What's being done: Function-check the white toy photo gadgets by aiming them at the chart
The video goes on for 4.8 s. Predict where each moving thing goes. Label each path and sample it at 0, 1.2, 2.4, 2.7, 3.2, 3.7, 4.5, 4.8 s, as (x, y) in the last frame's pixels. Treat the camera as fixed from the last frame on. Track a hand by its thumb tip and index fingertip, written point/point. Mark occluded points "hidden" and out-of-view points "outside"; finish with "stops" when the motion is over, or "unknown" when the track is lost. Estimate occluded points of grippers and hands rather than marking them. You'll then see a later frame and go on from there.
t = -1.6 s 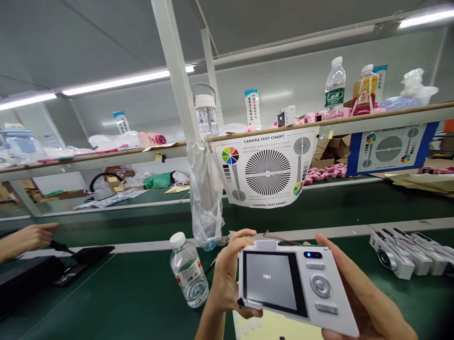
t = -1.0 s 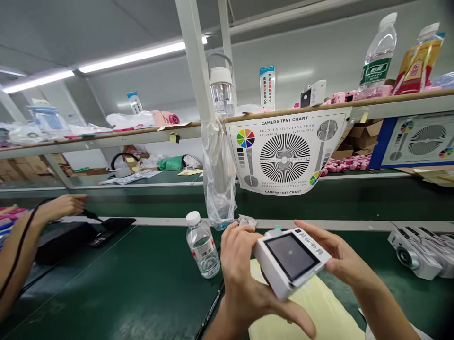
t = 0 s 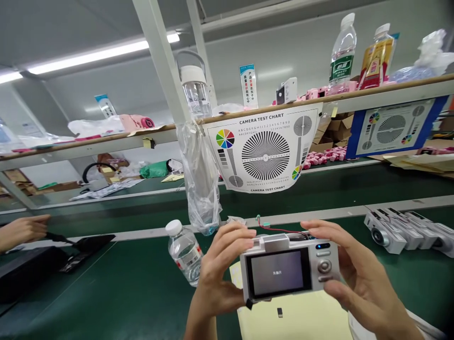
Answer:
white toy camera: (289, 268) (314, 278) (121, 301) (134, 275) hidden hidden hidden hidden
white toy camera: (384, 233) (384, 233) (384, 233) (384, 233) (384, 233) (378, 221) (207, 235) (174, 261)
left hand: (275, 301)/(257, 245) (286, 296)/(271, 241) unknown
right hand: (321, 280)/(308, 235) (423, 331)/(329, 251) (129, 301)/(137, 287) (132, 294)/(145, 276) (279, 246)/(278, 239) (374, 230)/(383, 225) (271, 276)/(269, 260) (275, 306)/(279, 316)

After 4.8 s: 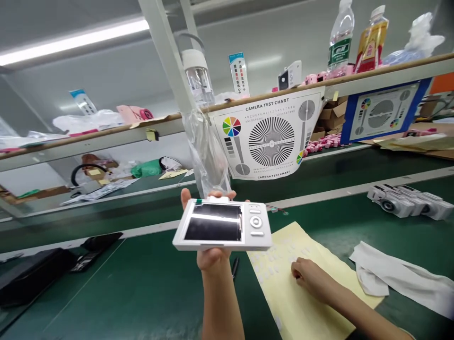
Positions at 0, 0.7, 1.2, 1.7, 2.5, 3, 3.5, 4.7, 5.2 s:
white toy camera: (223, 225) (256, 209) (278, 216) (289, 229) (295, 212) (330, 243) (326, 244) (340, 247) (335, 251)
small black memory card: (299, 272) (308, 252) (320, 225) hidden hidden hidden hidden hidden hidden
left hand: (220, 245)/(191, 192) (249, 220)/(223, 196) (277, 236)/(239, 207) (302, 245)/(254, 224) (294, 221)/(262, 205) unknown
right hand: (290, 275)/(295, 283) (293, 264)/(302, 269) (315, 224)/(326, 228) (319, 216)/(332, 220) (323, 209)/(311, 186) (370, 234)/(351, 206) (356, 255)/(347, 208) (430, 282)/(352, 225) unknown

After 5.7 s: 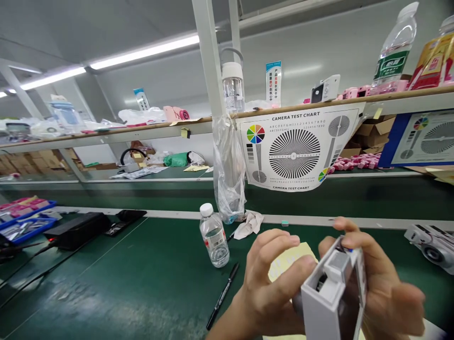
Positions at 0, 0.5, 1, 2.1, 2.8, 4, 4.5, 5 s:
white toy camera: (335, 293) (314, 256) (344, 260) (313, 238) (321, 249) (317, 247) (297, 229) (284, 235)
white toy camera: hidden hidden hidden hidden hidden (453, 283) (422, 268) (423, 285)
left hand: (314, 289)/(315, 269) (327, 308)/(272, 224) (329, 293)/(302, 231) (309, 266)/(275, 210) (318, 278)/(287, 214) (311, 267)/(284, 214) (295, 238)/(283, 218) (276, 234)/(271, 225)

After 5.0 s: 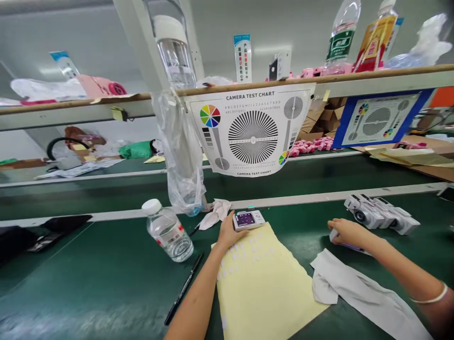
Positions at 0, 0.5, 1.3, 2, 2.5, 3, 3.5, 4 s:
white toy camera: (350, 243) (284, 291) (257, 298) (257, 298) (259, 301) (287, 237) stops
black marker pen: (184, 288) (206, 306) outside outside (279, 300) (302, 239) (305, 268) (334, 331)
black pen cap: (196, 263) (203, 288) outside hidden hidden (198, 287) stops
yellow sticker sheet: (266, 285) (266, 285) (266, 285) (266, 285) (266, 285) (265, 284) (278, 304) (300, 338)
left hand: (241, 220)/(237, 212) (223, 246)/(220, 235) outside outside (220, 265)/(219, 275) outside/(271, 299) outside/(299, 323) outside/(274, 301)
right hand: (330, 236)/(329, 230) (257, 298)/(261, 290) (258, 327)/(261, 327) outside (275, 323)/(272, 306) (298, 249)/(303, 238) (304, 267)/(311, 267) (320, 338)/(322, 332)

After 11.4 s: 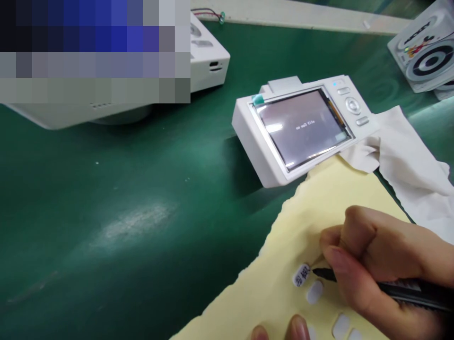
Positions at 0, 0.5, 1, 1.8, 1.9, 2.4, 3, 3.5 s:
white toy camera: (305, 127) (305, 127) (305, 127) (305, 127) (305, 127) (305, 127) (305, 127) (300, 158)
small white label sticker: (302, 275) (302, 275) (302, 275) (279, 233) (276, 233) (275, 231) hidden hidden
right hand: (323, 237)/(376, 283) (326, 241)/(393, 288) (298, 295)/(301, 261) (272, 233)/(267, 217) (267, 233)/(261, 215) (263, 232)/(260, 212) (300, 91)/(282, 84) (302, 135)/(285, 122)

